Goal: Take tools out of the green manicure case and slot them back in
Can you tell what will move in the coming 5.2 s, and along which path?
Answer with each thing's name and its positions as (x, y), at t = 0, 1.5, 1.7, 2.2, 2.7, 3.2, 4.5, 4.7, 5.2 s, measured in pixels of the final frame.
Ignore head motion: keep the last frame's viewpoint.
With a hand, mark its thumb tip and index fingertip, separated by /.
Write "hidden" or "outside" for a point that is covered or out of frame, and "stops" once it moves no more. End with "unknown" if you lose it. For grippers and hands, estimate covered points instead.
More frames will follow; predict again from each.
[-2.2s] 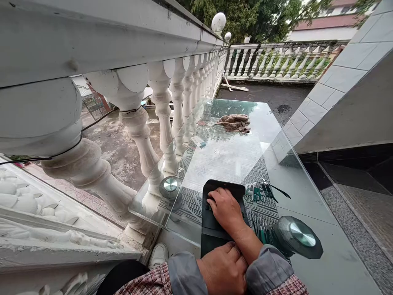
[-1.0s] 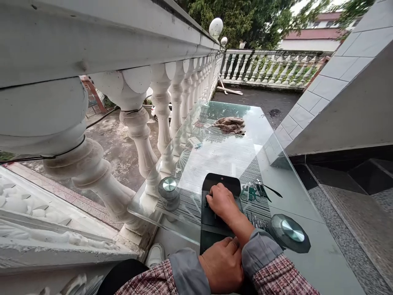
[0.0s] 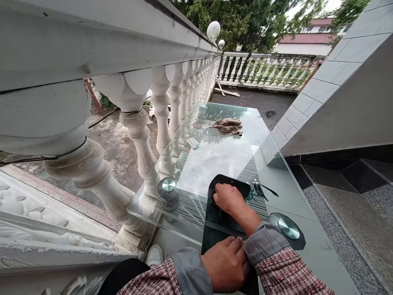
dark green manicure case: (228, 228) (222, 216) (222, 216) (221, 217) (221, 217) (221, 218) (222, 204) stops
left hand: (249, 272)/(247, 260) (243, 252)/(245, 237) (236, 234)/(236, 227) (209, 207)/(208, 202) (210, 207)/(209, 202) (211, 204)/(209, 201) (210, 204)/(210, 202) (223, 221)/(228, 213) (235, 251)/(239, 242)
right hand: (219, 193)/(218, 194) (256, 192)/(253, 191) (253, 194)/(249, 189) (239, 204)/(233, 198) (229, 212)/(223, 209) (219, 210)/(212, 200) (219, 224)/(211, 216) (239, 213)/(230, 209) (258, 217)/(261, 224)

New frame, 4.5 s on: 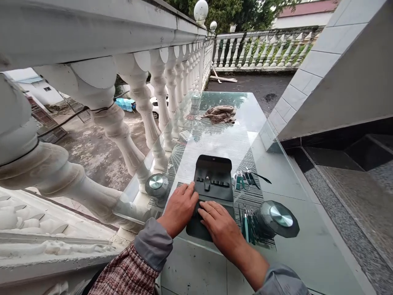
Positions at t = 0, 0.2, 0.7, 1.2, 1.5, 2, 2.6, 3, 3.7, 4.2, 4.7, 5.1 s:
thin dark manicure pick: hidden hidden hidden (241, 213) (233, 207) (220, 214) (206, 203) (198, 205) (195, 212) (196, 213) (199, 208) (202, 203)
left hand: (195, 200)/(196, 198) (206, 217)/(212, 208) (220, 247)/(225, 237) (220, 250)/(225, 239) (224, 241)/(223, 233) (220, 226)/(214, 233) (221, 253)/(224, 240) (221, 255)/(225, 239) (219, 251)/(217, 250) (220, 251)/(219, 248) (221, 252)/(220, 246) (221, 252)/(224, 240)
right hand: (203, 220)/(196, 212) (222, 208)/(214, 203) (245, 209)/(249, 217) (239, 207)/(246, 219) (235, 205)/(239, 216) (220, 208)/(222, 204) (211, 190)/(213, 187) (200, 194)/(200, 190) (198, 203)/(193, 202) (198, 203)/(197, 206) (201, 195)/(199, 196) (206, 189)/(208, 189)

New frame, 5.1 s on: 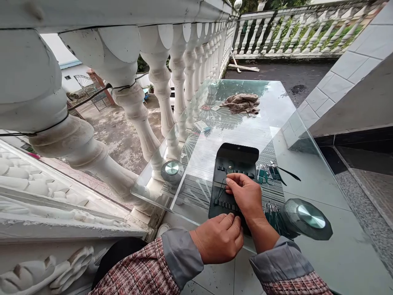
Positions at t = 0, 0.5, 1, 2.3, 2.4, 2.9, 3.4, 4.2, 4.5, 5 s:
thin dark manicure pick: (221, 190) (215, 196) (215, 202) (216, 197) stops
slim green-handled manicure tool: hidden hidden hidden hidden (271, 215) (269, 208) (236, 191) (223, 193) (219, 195) (220, 201)
left hand: (240, 241)/(243, 229) (240, 239)/(236, 238) (239, 239)/(236, 238) (240, 235)/(245, 226) (240, 235)/(244, 226) (240, 237)/(245, 227) (239, 237)/(242, 227) (239, 238)/(243, 225) (238, 237)/(240, 226) (238, 236)/(240, 228)
right hand: (226, 177)/(227, 177) (218, 186)/(214, 186) (216, 189)/(213, 191) (274, 218)/(277, 222) (275, 218)/(278, 225) (273, 211)/(275, 218) (234, 186)/(234, 177) (226, 181)/(222, 173) (222, 185)/(216, 181) (223, 191)/(214, 188)

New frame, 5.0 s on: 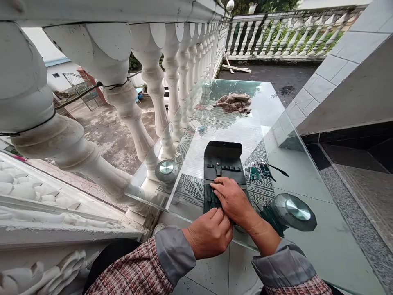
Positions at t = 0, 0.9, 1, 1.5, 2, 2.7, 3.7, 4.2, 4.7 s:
flat-tipped manicure tool: hidden hidden hidden (262, 209) (262, 202) (228, 189) (225, 194) stops
right hand: (216, 189)/(208, 186) (263, 211)/(266, 216) (264, 211)/(266, 217) (267, 213)/(269, 219) (266, 204)/(268, 209) (231, 178)/(229, 171) (229, 187)/(222, 187) (280, 187)/(276, 179) (274, 209)/(274, 214)

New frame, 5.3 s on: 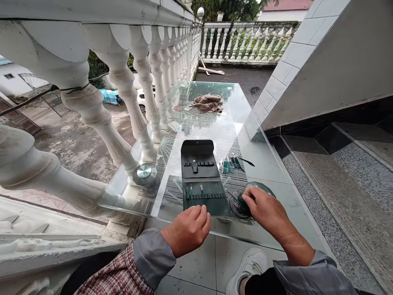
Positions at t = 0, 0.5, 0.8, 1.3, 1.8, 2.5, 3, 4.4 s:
silver-bladed manicure tool: hidden hidden hidden hidden (238, 205) (214, 186) (205, 185) (205, 192)
left hand: (207, 225)/(211, 217) (210, 233)/(213, 224) (214, 242)/(217, 232) (214, 232)/(217, 222) (217, 233)/(219, 223) (215, 233)/(219, 224) stops
right hand: (244, 196)/(247, 202) (242, 199)/(246, 206) (244, 198)/(246, 203) (241, 206)/(243, 212) (243, 209)/(243, 215) (215, 182)/(215, 181) (207, 180)/(204, 170) (203, 181)/(201, 184)

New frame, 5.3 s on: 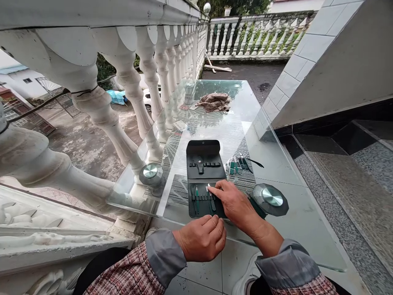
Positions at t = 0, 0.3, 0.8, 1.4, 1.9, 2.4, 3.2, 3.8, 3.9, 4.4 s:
slender steel manicure tool: hidden hidden hidden hidden (255, 198) (251, 195) (249, 194) (233, 187) (230, 186) (228, 186)
right hand: (219, 194)/(207, 190) (219, 194)/(208, 194) (256, 185)/(254, 177) (258, 206)/(260, 209) (260, 204)/(261, 209) (254, 202)/(252, 197) (248, 188)/(251, 195) (232, 179)/(234, 180) (229, 178)/(230, 180) (227, 178)/(228, 178)

